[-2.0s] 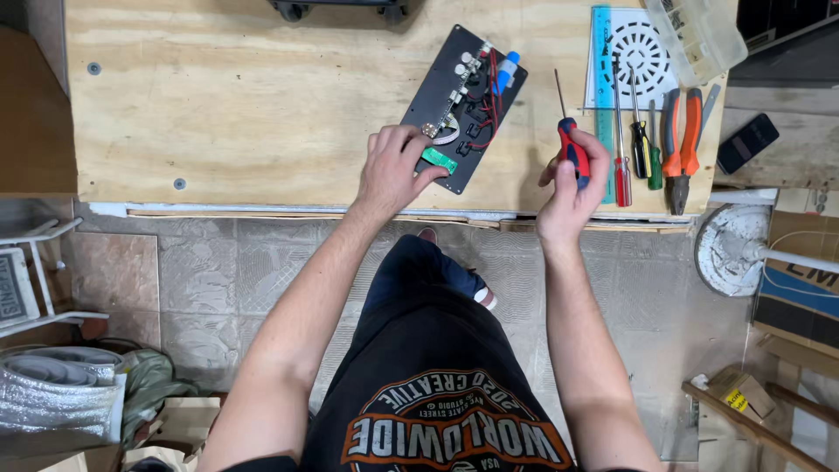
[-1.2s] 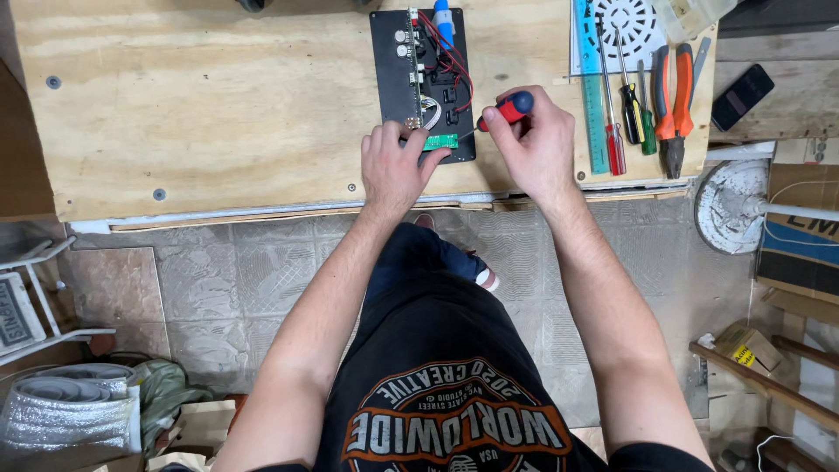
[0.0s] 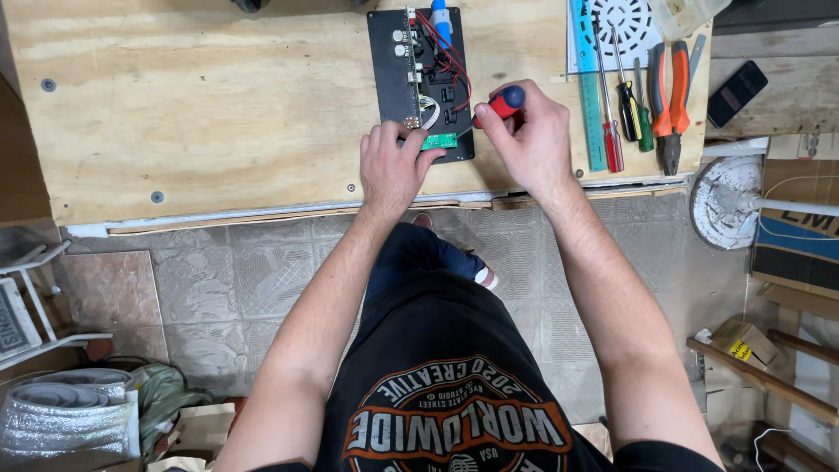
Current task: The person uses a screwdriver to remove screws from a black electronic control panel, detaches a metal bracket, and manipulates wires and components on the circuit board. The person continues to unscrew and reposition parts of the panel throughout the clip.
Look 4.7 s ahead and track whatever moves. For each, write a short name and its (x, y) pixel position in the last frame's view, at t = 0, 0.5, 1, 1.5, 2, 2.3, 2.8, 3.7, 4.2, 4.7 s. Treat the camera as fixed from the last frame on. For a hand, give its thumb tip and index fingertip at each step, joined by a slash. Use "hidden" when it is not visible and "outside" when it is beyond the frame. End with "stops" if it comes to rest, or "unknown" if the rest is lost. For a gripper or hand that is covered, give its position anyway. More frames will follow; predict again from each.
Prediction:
red and blue screwdriver: (493, 111) (491, 112) (492, 113) (493, 130) (493, 123) (481, 122) (465, 122) (492, 111) (475, 111) (473, 117)
left hand: (446, 151)/(424, 134) (445, 152)/(425, 134) (437, 151)/(425, 131) (436, 150)/(425, 132) (436, 151)/(425, 132) (435, 150)/(426, 130) (436, 153)/(427, 133) (433, 149)/(425, 131) (428, 154)/(409, 127) (483, 121)/(493, 104)
right hand: (481, 107)/(496, 108) (476, 109)/(495, 107) (472, 120)/(484, 112) (499, 150)/(483, 139) (482, 137)/(504, 137) (473, 109)/(504, 130) (490, 114)/(487, 117) (464, 113)/(478, 95) (472, 113)/(480, 72) (473, 132)/(476, 95)

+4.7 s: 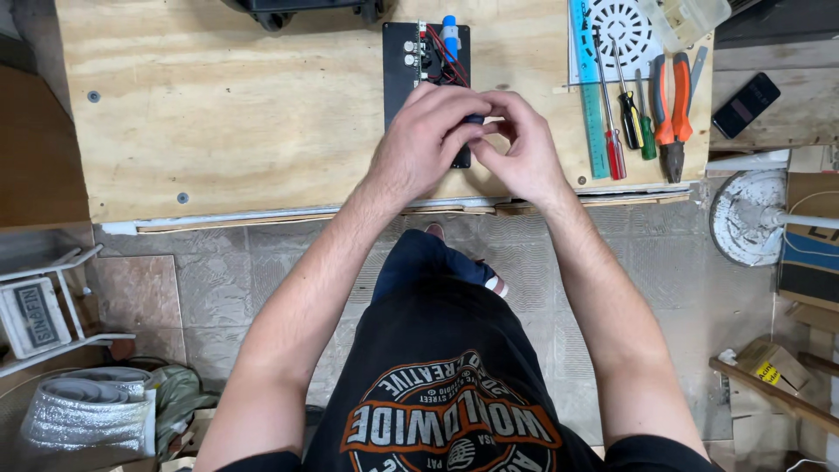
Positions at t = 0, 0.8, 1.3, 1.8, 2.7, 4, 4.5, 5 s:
red and blue screwdriver: (472, 122) (465, 124) (462, 125) (468, 125) (458, 131) (351, 118) stops
left hand: (480, 125)/(489, 109) (457, 135)/(454, 126) (447, 123)/(471, 103) (459, 120)/(478, 106) (468, 138)/(466, 107) (323, 129)/(331, 131) stops
right hand: (473, 137)/(475, 101) (465, 134)/(472, 101) (465, 133)/(469, 95) (469, 133)/(475, 96) (460, 147)/(463, 148) (561, 113)/(563, 106) (557, 124)/(556, 126) (553, 133)/(576, 109)

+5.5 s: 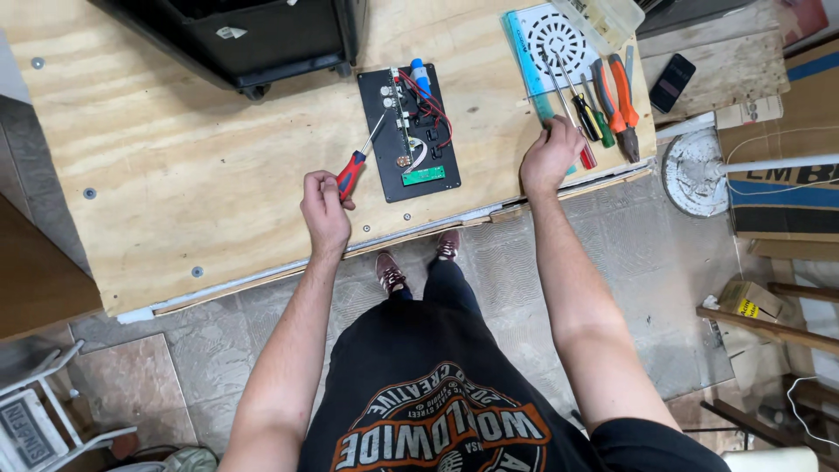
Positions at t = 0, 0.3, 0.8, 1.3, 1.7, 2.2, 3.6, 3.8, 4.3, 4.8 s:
red and blue screwdriver: (354, 167) (351, 163) (373, 156) (408, 129) (410, 140) (408, 145) (417, 159) (425, 156) (425, 154) (415, 156)
left hand: (328, 180)/(336, 181) (325, 178)/(333, 179) (348, 170)/(352, 166) (403, 131)/(395, 107) (407, 139)/(413, 111) (403, 141)/(412, 116) (431, 171)/(429, 144) (395, 171)/(379, 135) (393, 184)/(379, 155) (393, 182)/(379, 152)
right hand: (543, 133)/(546, 122) (540, 134)/(541, 123) (507, 135)/(507, 127) (420, 154)/(424, 142) (404, 167)/(404, 162) (407, 166)/(408, 163) (408, 169)/(410, 138) (425, 161)/(420, 133) (423, 163)/(439, 155) (415, 164)/(412, 143)

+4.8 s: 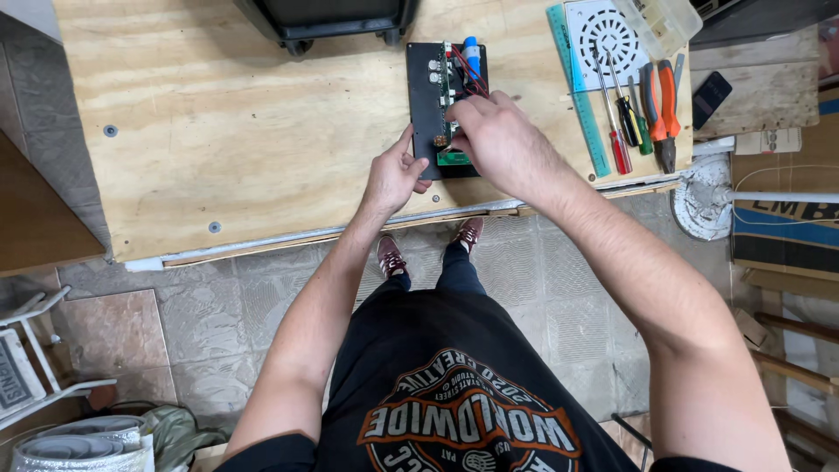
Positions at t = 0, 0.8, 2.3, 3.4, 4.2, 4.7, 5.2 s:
red and blue screwdriver: (459, 135) (460, 131) (460, 136) (461, 129) (397, 109) (386, 112) (401, 113)
left hand: (423, 161)/(412, 129) (449, 141)/(456, 124) (442, 145)/(452, 86) (449, 150)/(455, 129) (413, 120)/(409, 103) (398, 117)/(395, 103) (411, 122)/(403, 114)
right hand: (457, 144)/(458, 121) (456, 143)/(447, 106) (476, 138)/(443, 128) (451, 131)/(452, 87) (457, 160)/(457, 143) (449, 156)/(444, 143) (457, 160)/(454, 152)

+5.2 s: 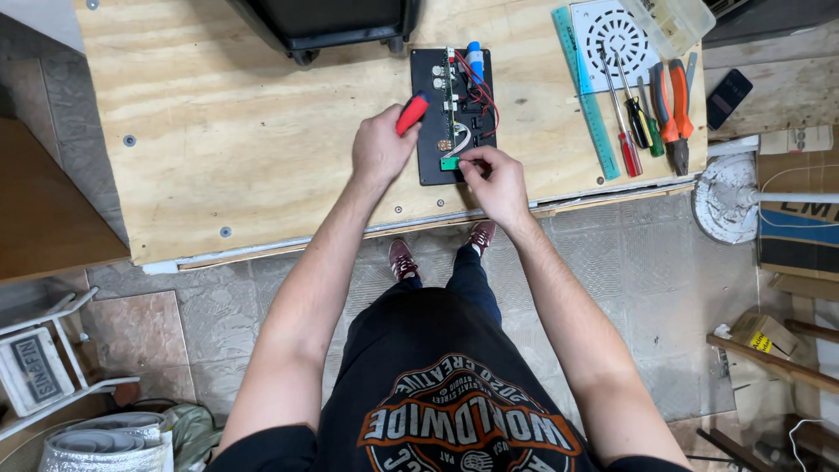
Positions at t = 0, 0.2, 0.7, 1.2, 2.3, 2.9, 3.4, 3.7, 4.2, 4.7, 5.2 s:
red and blue screwdriver: (408, 119) (429, 110) (440, 115) (443, 113) (387, 97) (392, 107) (380, 112) (390, 119) (383, 130) (385, 132) (372, 132)
left hand: (417, 128)/(410, 120) (440, 122)/(433, 105) (437, 126)/(435, 117) (438, 127)/(435, 113) (401, 95)/(402, 90) (405, 102)/(405, 95) (392, 107)/(393, 99) (394, 116)/(400, 108) (387, 123)/(392, 119) (395, 125)/(394, 119) (380, 125)/(381, 121)
right hand: (463, 165)/(460, 157) (473, 165)/(470, 159) (475, 158)/(471, 151) (477, 156)/(473, 149) (481, 152)/(477, 147) (483, 153)/(480, 147) (475, 148)/(471, 141) (457, 143)/(457, 123) (558, 125)/(561, 121) (571, 121)/(581, 119) (569, 126)/(571, 121)

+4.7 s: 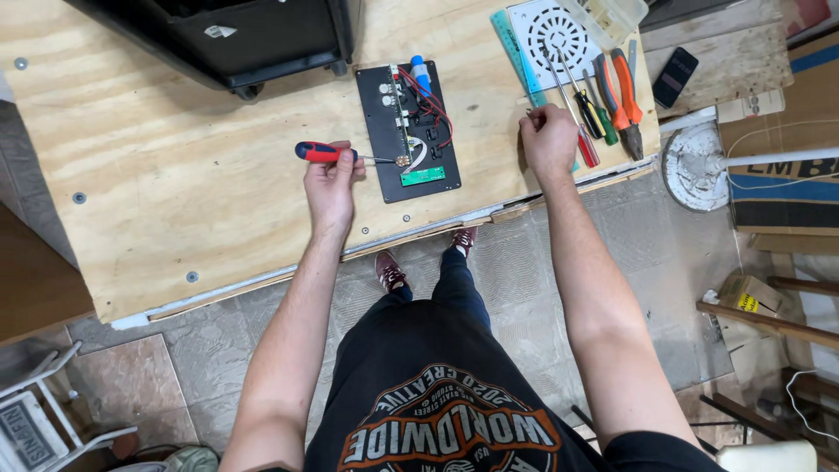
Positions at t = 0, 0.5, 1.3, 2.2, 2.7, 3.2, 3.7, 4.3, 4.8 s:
red and blue screwdriver: (338, 156) (326, 157) (441, 183) (455, 167) (473, 166) (485, 176) (499, 186) hidden hidden
small green circuit board: (423, 176) (423, 176) hidden (431, 177) (430, 157) (430, 147) (438, 106) (453, 132) (441, 106)
left hand: (347, 149)/(346, 142) (333, 150)/(333, 145) (448, 194)/(434, 171) (421, 185)/(413, 170) (409, 160)/(411, 158) (406, 146)/(407, 140) (421, 97)/(421, 95) (431, 121)/(430, 115) (417, 153)/(409, 133)
right hand: (524, 121)/(533, 118) (520, 126)/(522, 122) (451, 189)/(448, 148) (443, 182)/(438, 165) (453, 157)/(445, 149) (461, 161)/(455, 157) (476, 169)/(471, 165) (439, 146)/(454, 101) (436, 122)/(447, 104)

